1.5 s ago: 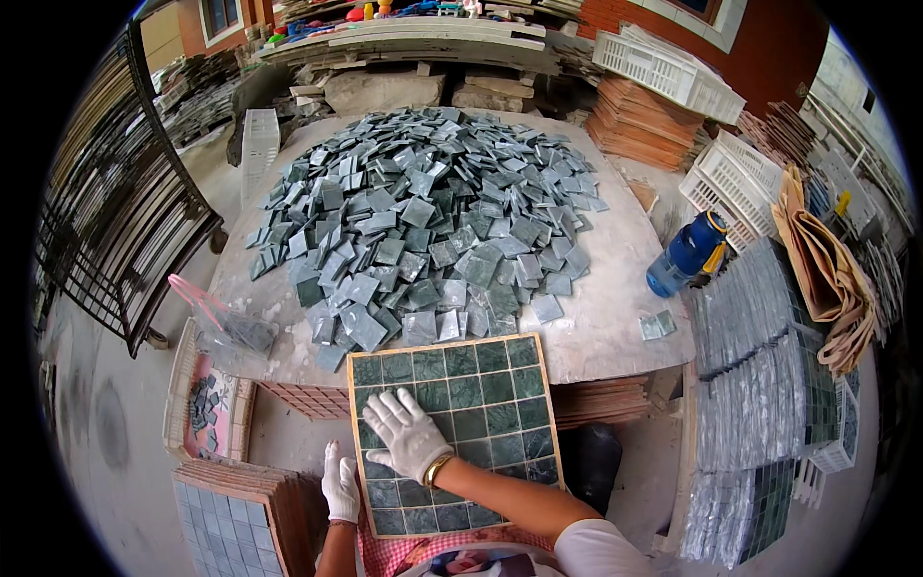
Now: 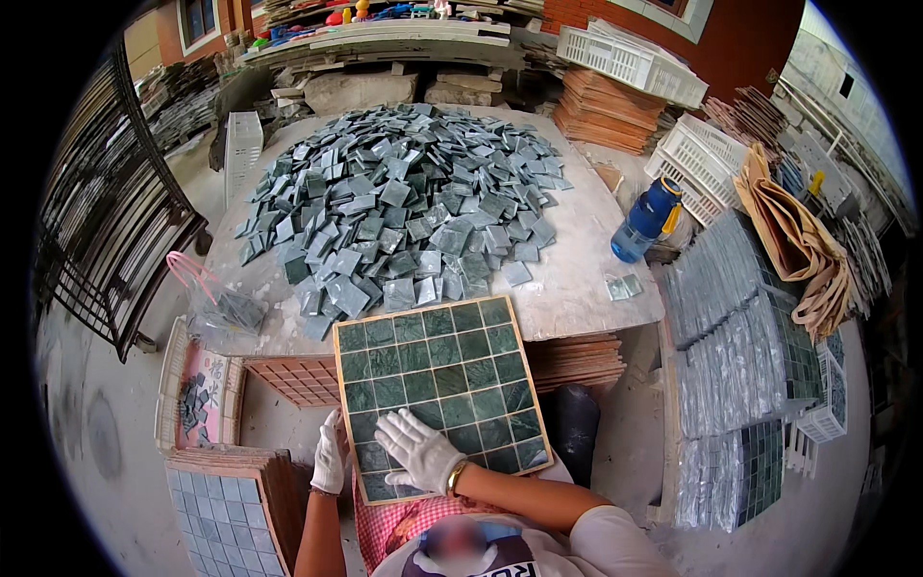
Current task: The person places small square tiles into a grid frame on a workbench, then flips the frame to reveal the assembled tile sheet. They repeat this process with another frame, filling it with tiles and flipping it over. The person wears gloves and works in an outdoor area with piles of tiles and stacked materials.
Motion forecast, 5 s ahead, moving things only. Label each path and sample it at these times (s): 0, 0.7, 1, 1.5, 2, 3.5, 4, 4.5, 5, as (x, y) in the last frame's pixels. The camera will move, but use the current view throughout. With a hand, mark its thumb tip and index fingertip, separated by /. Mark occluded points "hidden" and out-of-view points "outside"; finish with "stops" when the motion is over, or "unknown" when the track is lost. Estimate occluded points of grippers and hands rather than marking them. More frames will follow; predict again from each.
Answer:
small green square tile: (480, 374) (480, 374) (480, 374) (480, 374) (480, 374) (380, 421) hidden hidden hidden
small green square tile: (410, 327) (410, 327) (410, 327) (410, 327) (410, 327) (410, 327) (410, 327) (411, 330) (405, 413)
left hand: (323, 429)/(336, 411) (397, 463)/(377, 428) (350, 458)/(343, 427) (244, 462)/(255, 440) (411, 429)/(392, 390) (364, 410)/(374, 409) (216, 399)/(222, 393) (332, 428)/(333, 417) (382, 419)/(413, 408)
right hand: (391, 479)/(387, 428) (499, 452)/(517, 411) (465, 473)/(463, 426) (342, 538)/(320, 509) (513, 353)/(518, 336) (465, 418)/(460, 399) (459, 358)/(458, 348) (417, 339)/(421, 317) (442, 425)/(435, 413)

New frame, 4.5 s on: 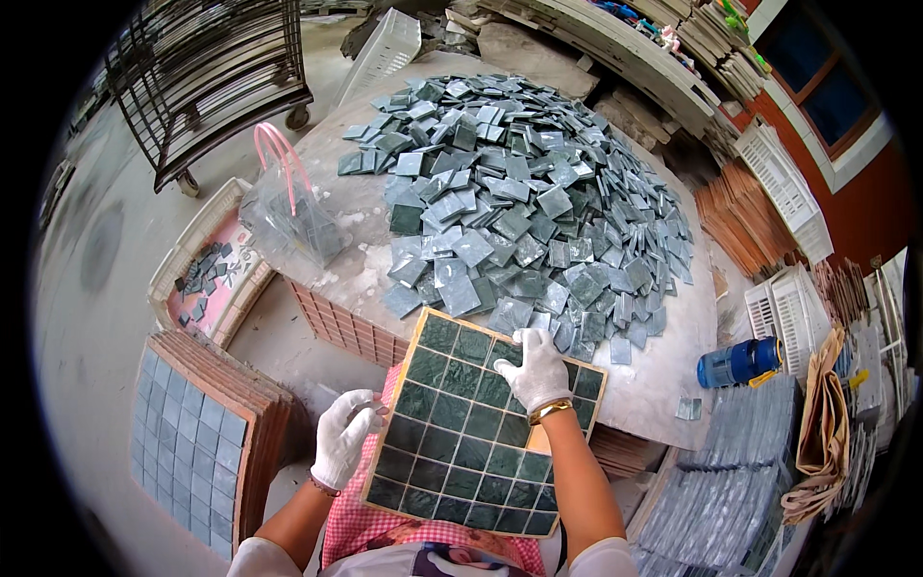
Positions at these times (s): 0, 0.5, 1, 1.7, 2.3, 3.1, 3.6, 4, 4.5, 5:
small green square tile: (506, 353) (475, 453) (481, 478) (465, 484) (503, 349) (504, 354) stops
small green square tile: (459, 293) (459, 293) (459, 293) (459, 293) (459, 293) (452, 280) (574, 397) (543, 434) stops
left hand: (371, 413)/(376, 400) (442, 443)/(470, 436) (461, 473)/(460, 488) (452, 462)/(453, 470) (399, 431)/(402, 430) (428, 428)/(425, 423) (420, 425)/(418, 422) (406, 419)/(407, 416) (371, 394)/(375, 392) (509, 453)/(517, 408)
right hand: (502, 361)/(518, 341) (493, 469)/(498, 459) (493, 465)/(483, 479) (477, 476)/(471, 488) (506, 347)/(511, 331) (453, 311)/(481, 279) (565, 397)/(558, 387) (534, 439)/(538, 423) (443, 449)/(473, 400) (565, 410)/(602, 388)

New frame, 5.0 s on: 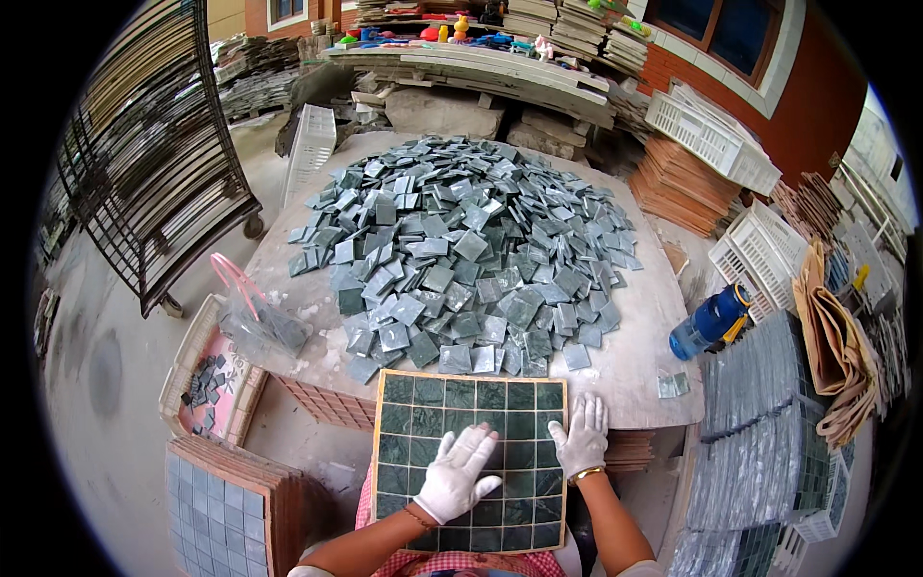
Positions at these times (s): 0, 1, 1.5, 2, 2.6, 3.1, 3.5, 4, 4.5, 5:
orange grid frame marked A: (332, 405) (332, 405) (332, 405) (332, 405) (332, 405) (332, 405) (330, 406) (300, 416) (173, 442) outside
left hand: (494, 477)/(488, 436) (406, 505)/(372, 466) (388, 529)/(367, 500) (428, 463)/(406, 424) (352, 530)/(326, 507) (364, 420)/(337, 399) (376, 416)/(365, 394) (312, 420)/(313, 420) (183, 438)/(175, 433) outside
right hand: (544, 427)/(575, 397) (415, 513)/(413, 472) (575, 441)/(593, 418) (578, 493)/(569, 489) (570, 499)/(564, 498) (578, 500)/(572, 496) (581, 497)/(573, 499) (584, 489)/(597, 471) (463, 492)/(429, 477) (419, 553)/(389, 523)

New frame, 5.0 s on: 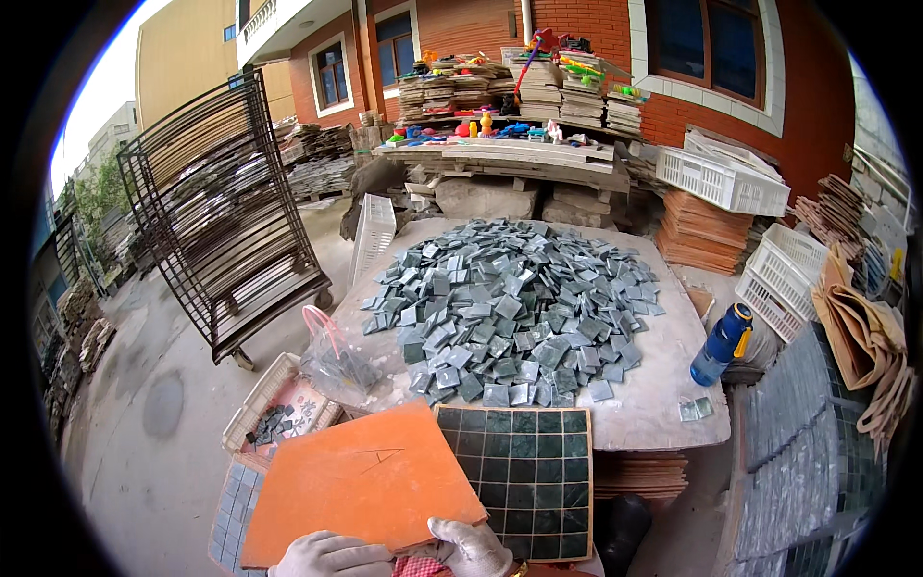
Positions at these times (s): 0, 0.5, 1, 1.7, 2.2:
orange grid frame marked A: (366, 483) (438, 452) (498, 472) (512, 478) (507, 477)
left hand: (367, 573)/(382, 550) (336, 426)/(344, 420) (414, 465)/(406, 474) (441, 471)/(447, 473) (447, 469)/(454, 467)
right hand: (447, 520)/(428, 498) (549, 427)/(535, 406) (581, 458)/(582, 447) (594, 478)/(586, 477) (591, 479)/(581, 481)

